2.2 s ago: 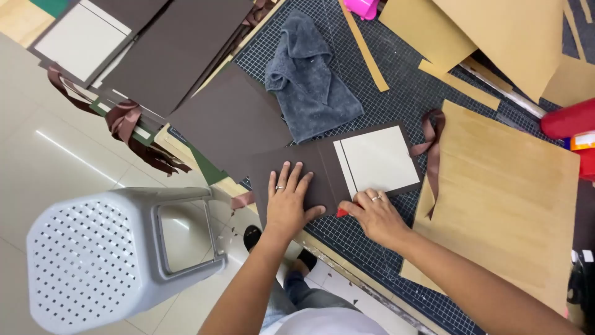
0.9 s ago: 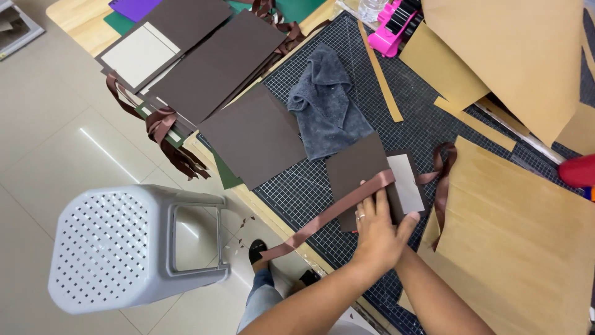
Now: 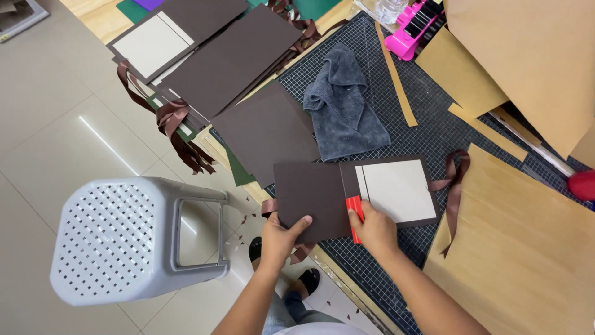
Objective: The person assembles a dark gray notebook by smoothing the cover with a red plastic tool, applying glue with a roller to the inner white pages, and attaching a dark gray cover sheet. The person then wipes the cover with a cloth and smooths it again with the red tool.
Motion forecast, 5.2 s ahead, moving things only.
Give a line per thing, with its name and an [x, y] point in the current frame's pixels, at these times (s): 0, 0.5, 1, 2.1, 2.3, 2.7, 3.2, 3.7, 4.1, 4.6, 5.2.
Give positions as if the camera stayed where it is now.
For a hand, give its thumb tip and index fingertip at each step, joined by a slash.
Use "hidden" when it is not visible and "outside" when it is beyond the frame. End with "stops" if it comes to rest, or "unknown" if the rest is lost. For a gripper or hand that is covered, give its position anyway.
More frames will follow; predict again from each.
red plastic scraper: [354, 217] [345, 163] [358, 225] hidden hidden [378, 215] [377, 205] [370, 210] [365, 215] [354, 217] [336, 161]
wide dark gray cover with ribbons and white panel: [349, 197] [345, 200] [349, 199] [392, 191] [389, 189] [346, 203] [372, 200] [387, 191] [344, 205] [343, 199] [341, 196]
left hand: [309, 215]/[293, 213] [309, 219]/[292, 219] [310, 217]/[291, 214] [409, 263]/[406, 236] [384, 249]/[365, 210] [317, 240]/[305, 212] [373, 264]/[367, 212] [406, 260]/[393, 222] [258, 241]/[270, 261] [336, 242]/[336, 220] [332, 237]/[334, 216]
right hand: [350, 214]/[359, 215] [342, 168]/[350, 169] [353, 231]/[361, 233] [382, 203]/[379, 199] [381, 203]/[377, 201] [377, 203]/[372, 200] [371, 209]/[369, 211] [369, 211]/[377, 221] [361, 211]/[367, 221] [357, 224]/[357, 213] [341, 166]/[345, 158]

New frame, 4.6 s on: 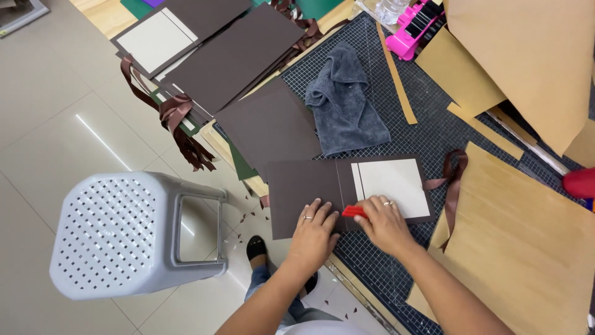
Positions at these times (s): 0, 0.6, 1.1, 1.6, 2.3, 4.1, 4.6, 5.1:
red plastic scraper: [354, 212] [337, 159] [349, 220] [403, 200] [458, 189] hidden hidden [418, 161]
wide dark gray cover with ribbons and white panel: [344, 194] [342, 192] [343, 187] [343, 189] [330, 189] hidden hidden [315, 140]
dark gray box tray: hidden hidden hidden hidden hidden outside outside [381, 96]
left hand: [336, 237]/[336, 215] [332, 232]/[334, 212] [330, 231]/[334, 210] [336, 254]/[326, 250] [266, 215]/[270, 223] unknown
right hand: [357, 219]/[357, 209] [341, 163]/[345, 155] [357, 218]/[357, 214] [402, 202]/[410, 194] [454, 188]/[473, 178] outside outside [410, 133]/[406, 125]

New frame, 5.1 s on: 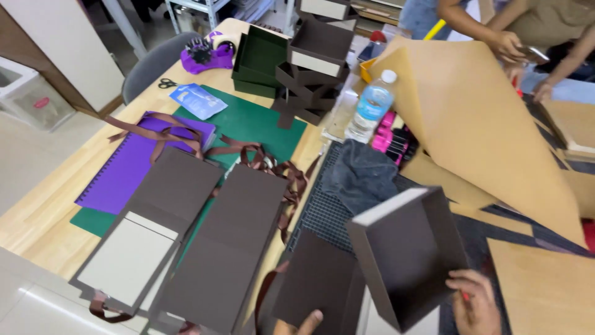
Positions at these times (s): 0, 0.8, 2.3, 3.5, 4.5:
red plastic scraper: [465, 296] [462, 278] stops
wide dark gray cover with ribbons and white panel: [339, 293] [352, 305] [376, 296] [395, 301] [398, 305]
dark gray box tray: [409, 256] [412, 334] outside outside outside
left hand: [317, 315]/[290, 295] [347, 324]/[340, 314] [390, 333]/[371, 304] outside/[397, 326] outside/[399, 318]
right hand: [455, 285]/[447, 278] outside/[457, 332] outside outside outside

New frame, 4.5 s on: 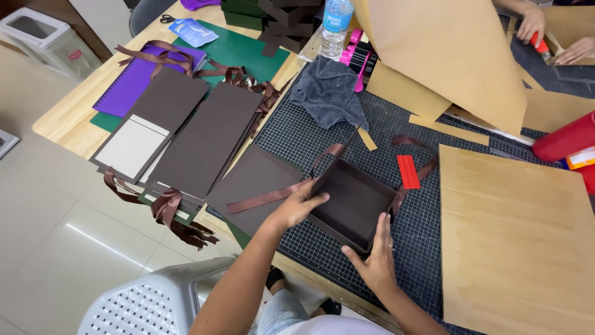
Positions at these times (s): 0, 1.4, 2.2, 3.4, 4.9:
wide dark gray cover with ribbons and white panel: [330, 169] [354, 202] stops
left hand: [328, 195]/[328, 176] [328, 210]/[323, 176] [321, 199]/[320, 183] [327, 201]/[319, 184] [328, 242]/[314, 184]
right hand: [345, 250]/[383, 214] [363, 255]/[394, 216] [377, 236]/[385, 218] [382, 230]/[383, 224] [394, 225]/[387, 222]

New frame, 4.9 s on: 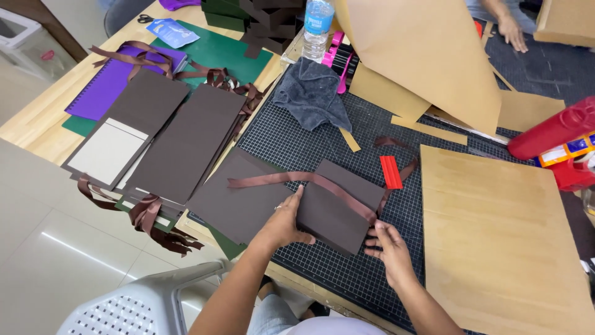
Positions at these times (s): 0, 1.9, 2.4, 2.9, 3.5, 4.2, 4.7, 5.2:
wide dark gray cover with ribbons and white panel: [339, 206] hidden [81, 184] outside [124, 128] stops
narrow dark gray cover with ribbons and white panels: [188, 142] [188, 142] [188, 142] [188, 142] [188, 142] [170, 125] [153, 75] [288, 180]
right hand: [378, 225]/[371, 223] outside [247, 3]/outside unknown

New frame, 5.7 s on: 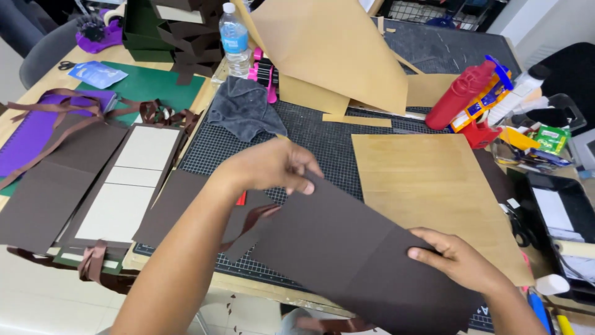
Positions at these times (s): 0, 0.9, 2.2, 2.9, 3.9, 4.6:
narrow dark gray cover with ribbons and white panels: [367, 265] [400, 246] [452, 217] [446, 245] [430, 242] [424, 244]
left hand: [311, 191]/[318, 182] [388, 171]/[377, 151] [428, 133]/[446, 123] [436, 110]/[446, 104] [422, 271]/[426, 250] [413, 147]/[409, 131]
right hand: [409, 253]/[394, 241] [456, 326]/[453, 319] [511, 293]/[520, 277] [472, 321]/[469, 288] [525, 312]/[549, 300] outside

